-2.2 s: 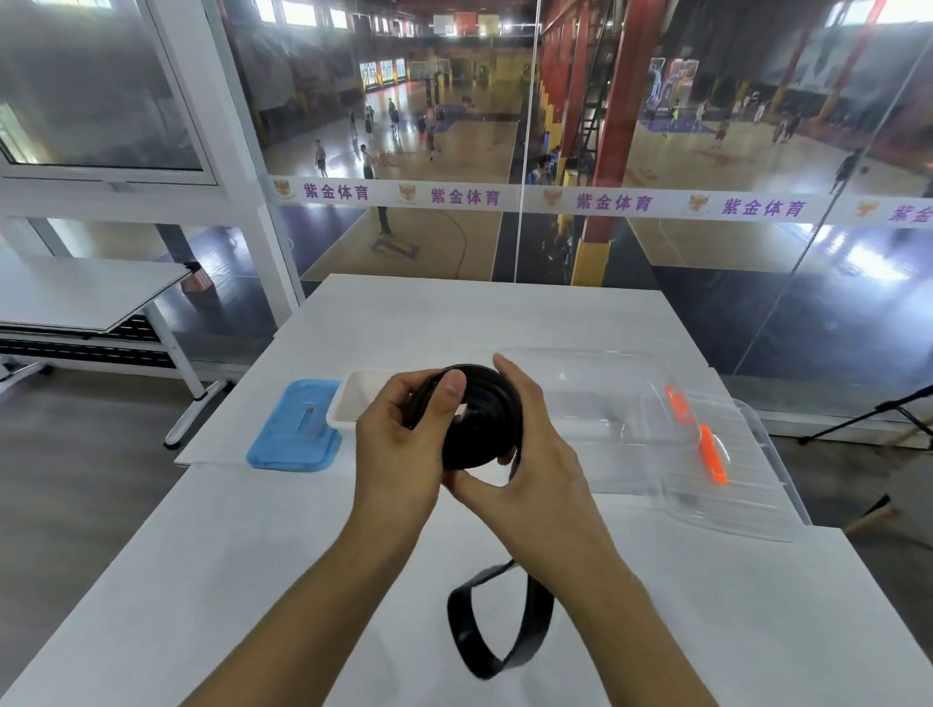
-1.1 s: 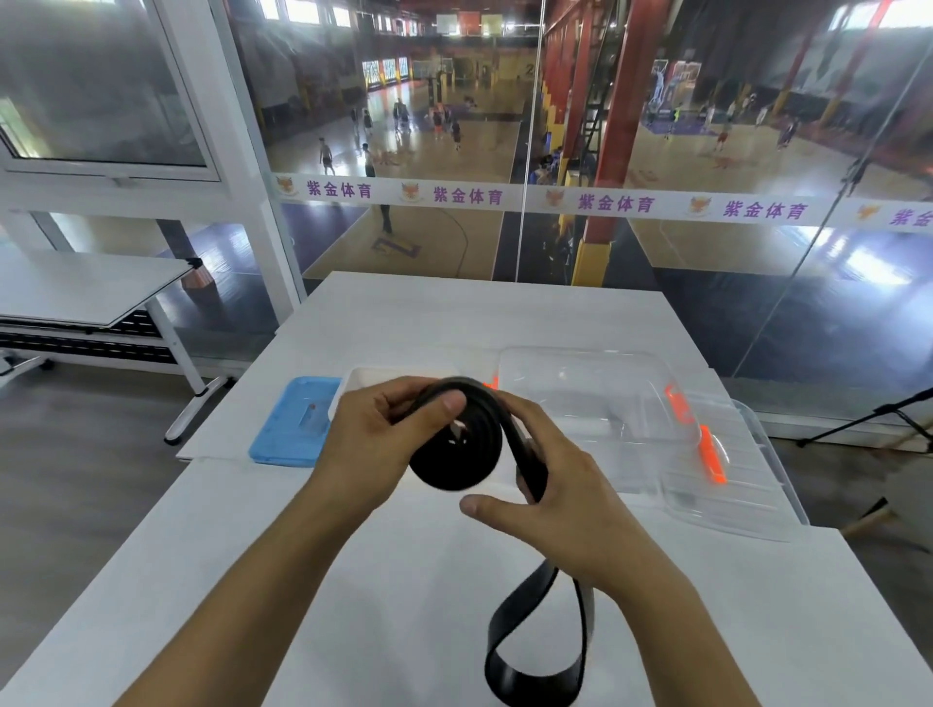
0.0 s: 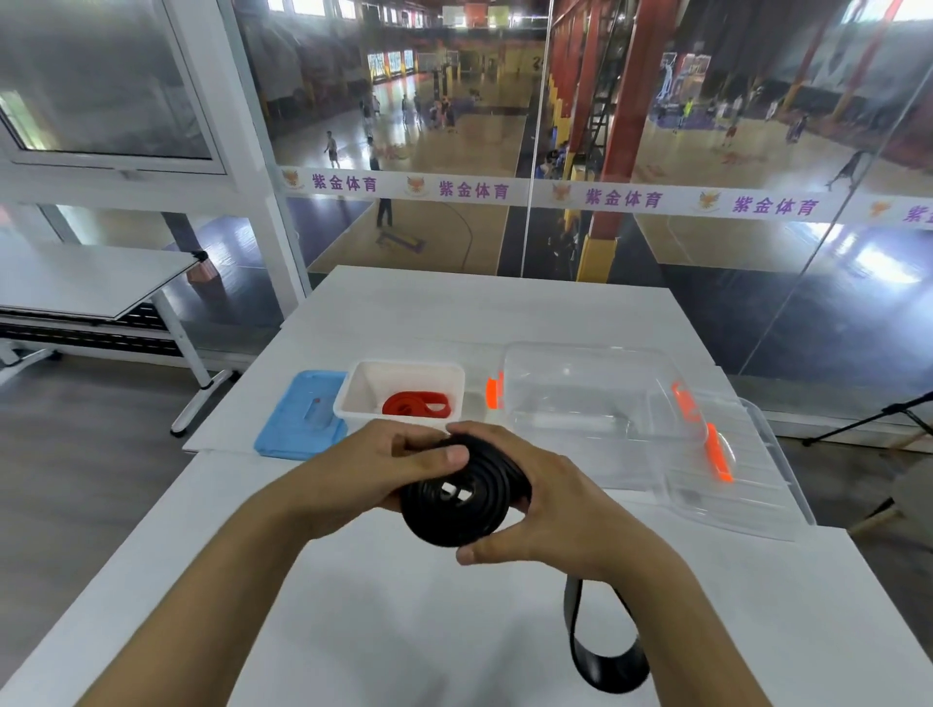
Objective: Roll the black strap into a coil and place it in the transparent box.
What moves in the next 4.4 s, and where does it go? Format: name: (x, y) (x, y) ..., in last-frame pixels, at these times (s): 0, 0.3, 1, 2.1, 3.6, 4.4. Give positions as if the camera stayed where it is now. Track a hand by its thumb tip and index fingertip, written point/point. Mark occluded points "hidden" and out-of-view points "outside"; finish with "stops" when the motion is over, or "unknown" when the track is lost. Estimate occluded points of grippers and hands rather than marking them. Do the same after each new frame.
black strap: (459, 491) (459, 478) (488, 436) (427, 415) (585, 390) (572, 413)
left hand: (465, 452)/(479, 453) (469, 443)/(474, 437) (470, 416)/(481, 401) (410, 386)/(411, 390) (575, 396)/(562, 393) (555, 425)/(557, 425)
right hand: (469, 554)/(450, 430) (466, 536)/(458, 414) (450, 495)/(523, 367) (428, 492)/(470, 388) (592, 391)/(599, 389) (586, 409)/(588, 408)

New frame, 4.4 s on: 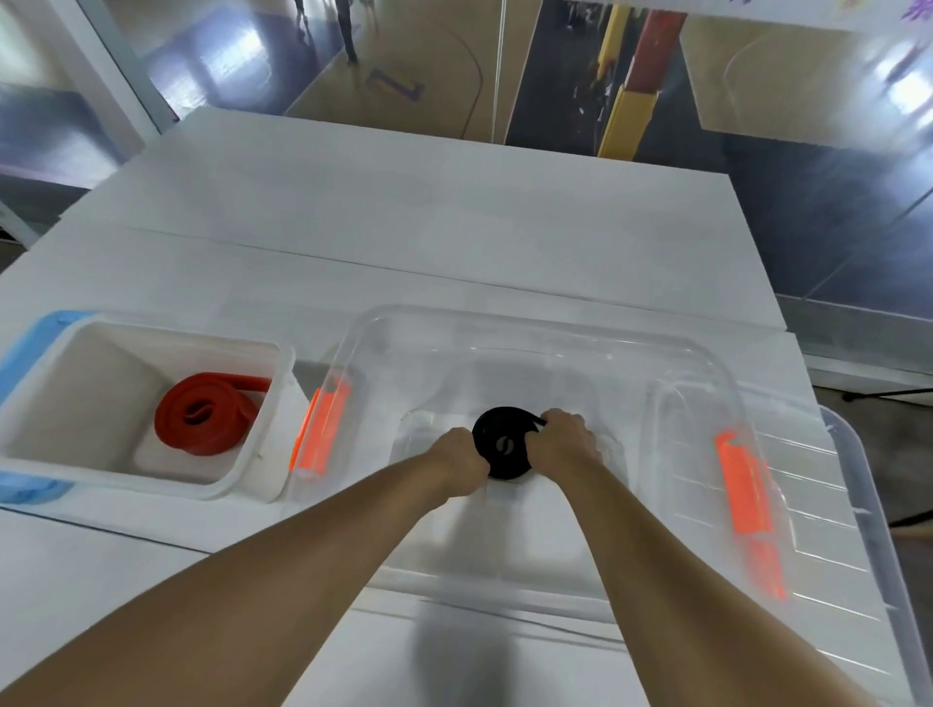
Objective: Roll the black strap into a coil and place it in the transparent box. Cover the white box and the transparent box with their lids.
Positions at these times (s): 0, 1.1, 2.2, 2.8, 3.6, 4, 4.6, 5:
blue lid with orange handle: (26, 372) (26, 372) (55, 404) outside (112, 361) (223, 391) (239, 402) (242, 401)
left hand: (470, 466)/(474, 466) outside/(30, 637) outside outside outside outside outside/(11, 364) outside/(19, 364)
right hand: (536, 435)/(543, 425) (197, 608)/(199, 532) outside outside (134, 372)/(173, 354) (235, 433)/(266, 419) (243, 444)/(268, 428) (233, 444)/(262, 434)

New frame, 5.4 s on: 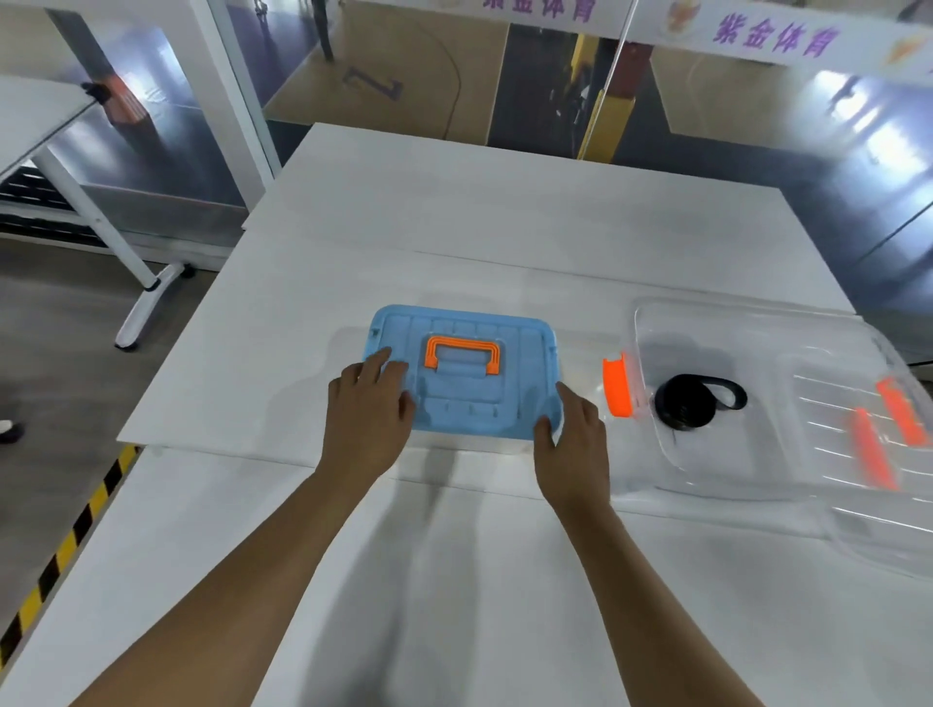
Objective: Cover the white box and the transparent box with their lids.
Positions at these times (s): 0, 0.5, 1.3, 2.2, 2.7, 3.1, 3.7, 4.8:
blue lid with orange handle: (462, 370) (429, 363) stops
transparent lid with orange handle: (867, 449) (867, 449) (867, 449) outside outside (840, 415) (760, 401) (703, 388)
left hand: (400, 400)/(398, 375) (623, 490)/(627, 466) (873, 603)/(883, 584) outside outside (876, 474)/(880, 475) (741, 452)/(684, 407) (645, 393)/(617, 393)
right hand: (544, 419)/(562, 386) (713, 496)/(723, 448) outside outside outside outside outside (922, 427)/(900, 433)

